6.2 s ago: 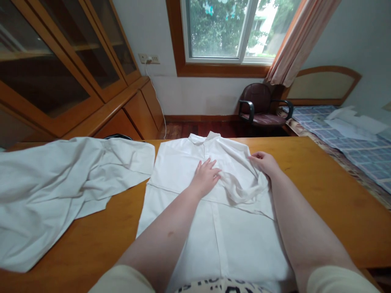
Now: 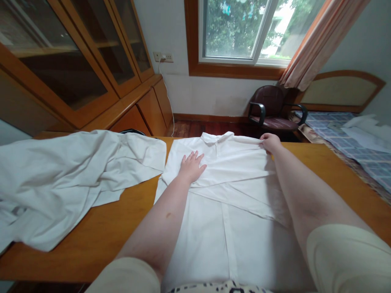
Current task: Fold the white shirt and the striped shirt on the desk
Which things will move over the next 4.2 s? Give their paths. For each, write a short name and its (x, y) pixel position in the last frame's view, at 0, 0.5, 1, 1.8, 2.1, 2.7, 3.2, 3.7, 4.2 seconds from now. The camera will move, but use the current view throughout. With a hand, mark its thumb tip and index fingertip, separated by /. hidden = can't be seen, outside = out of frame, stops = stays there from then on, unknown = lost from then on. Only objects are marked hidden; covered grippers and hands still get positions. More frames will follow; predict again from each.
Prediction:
right hand: (259, 144)/(258, 141) (259, 141)/(263, 138) (261, 140)/(262, 140) (252, 160)/(260, 152) (257, 159)/(262, 152) (269, 159)/(270, 162) stops

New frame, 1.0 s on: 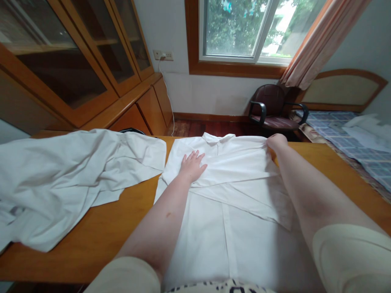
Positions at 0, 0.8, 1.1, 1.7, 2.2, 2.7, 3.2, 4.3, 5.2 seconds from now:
right hand: (262, 139)/(263, 140) (253, 160)/(261, 152) (258, 158)/(263, 151) (270, 159)/(271, 162) (268, 158)/(269, 163) (266, 157)/(269, 164) (268, 157)/(269, 164) (279, 160)/(274, 155) (263, 157)/(260, 152)

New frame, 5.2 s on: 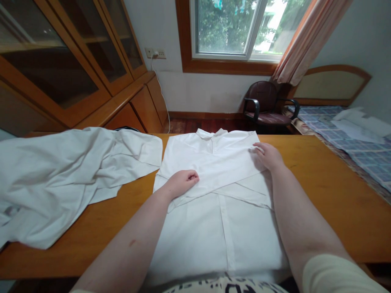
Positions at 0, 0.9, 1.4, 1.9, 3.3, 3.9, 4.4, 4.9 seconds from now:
left hand: (198, 180)/(197, 183) (197, 181)/(197, 184) (197, 180)/(197, 184) (197, 181)/(197, 185) (194, 175)/(195, 178) (185, 170)/(185, 168) (184, 170)/(186, 170) (183, 171)/(182, 174)
right hand: (256, 150)/(253, 146) (257, 133)/(256, 136) unknown

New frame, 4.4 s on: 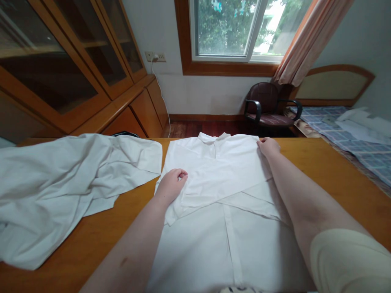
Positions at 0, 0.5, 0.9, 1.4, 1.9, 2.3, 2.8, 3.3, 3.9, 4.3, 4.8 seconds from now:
left hand: (185, 176)/(187, 177) (184, 178)/(183, 181) (181, 177)/(181, 180) (180, 175)/(181, 180) (180, 177)/(180, 181) (180, 176)/(180, 181) (180, 176)/(180, 180) (180, 176)/(180, 180) (180, 176)/(180, 180) stops
right hand: (257, 142)/(260, 143) (263, 139)/(264, 139) (257, 140)/(257, 139) (259, 141)/(258, 141) (234, 160)/(233, 149) (252, 155)/(257, 146) (282, 163)/(281, 164) (281, 169)/(282, 175) (280, 166)/(279, 170) (282, 175)/(281, 171) (281, 175)/(284, 174)

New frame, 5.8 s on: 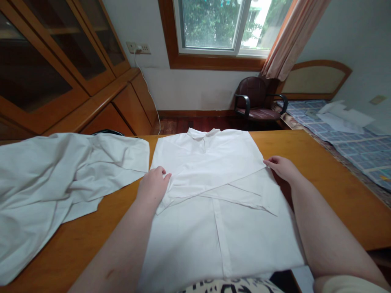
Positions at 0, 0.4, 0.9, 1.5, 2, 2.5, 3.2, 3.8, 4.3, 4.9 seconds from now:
white collared shirt: (216, 199) (216, 199) (216, 199) (216, 199) (216, 199) (217, 198) (216, 199) (215, 219) stops
left hand: (169, 173)/(165, 173) (190, 195)/(193, 192) (191, 194)/(187, 196) (191, 188)/(193, 172) (186, 190)/(183, 167) (180, 198)/(177, 169) (184, 184)/(181, 166) (181, 183)/(178, 176) (205, 163)/(202, 150) (202, 161)/(201, 152)
right hand: (264, 161)/(266, 165) (265, 161)/(267, 165) (261, 157)/(263, 162) (245, 169)/(242, 157) (252, 161)/(258, 151) (256, 160)/(258, 151) (248, 166)/(247, 155) (242, 164)/(247, 164) (213, 155)/(212, 148) (216, 152)/(216, 146)

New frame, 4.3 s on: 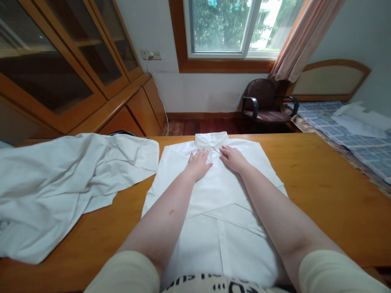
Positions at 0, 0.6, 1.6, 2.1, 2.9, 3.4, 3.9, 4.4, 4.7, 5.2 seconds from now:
white collared shirt: (219, 216) (220, 218) (219, 217) (219, 217) (220, 218) (220, 217) (220, 214) (220, 220) (221, 220) (222, 194)
left hand: (212, 164)/(209, 152) (209, 162)/(208, 154) (186, 152)/(178, 145) (185, 151)/(179, 145) (171, 153)/(169, 152) (171, 150)/(166, 150) (169, 145)/(168, 145) (162, 162)/(163, 161) (166, 180)/(168, 177) (172, 153)/(173, 154)
right hand: (220, 157)/(218, 150) (223, 153)/(222, 148) (233, 150)/(239, 143) (245, 147)/(253, 145) (256, 148)/(256, 150) (257, 148)/(257, 148) (262, 142)/(262, 143) (275, 158)/(274, 159) (269, 174)/(268, 175) (266, 152)/(265, 153)

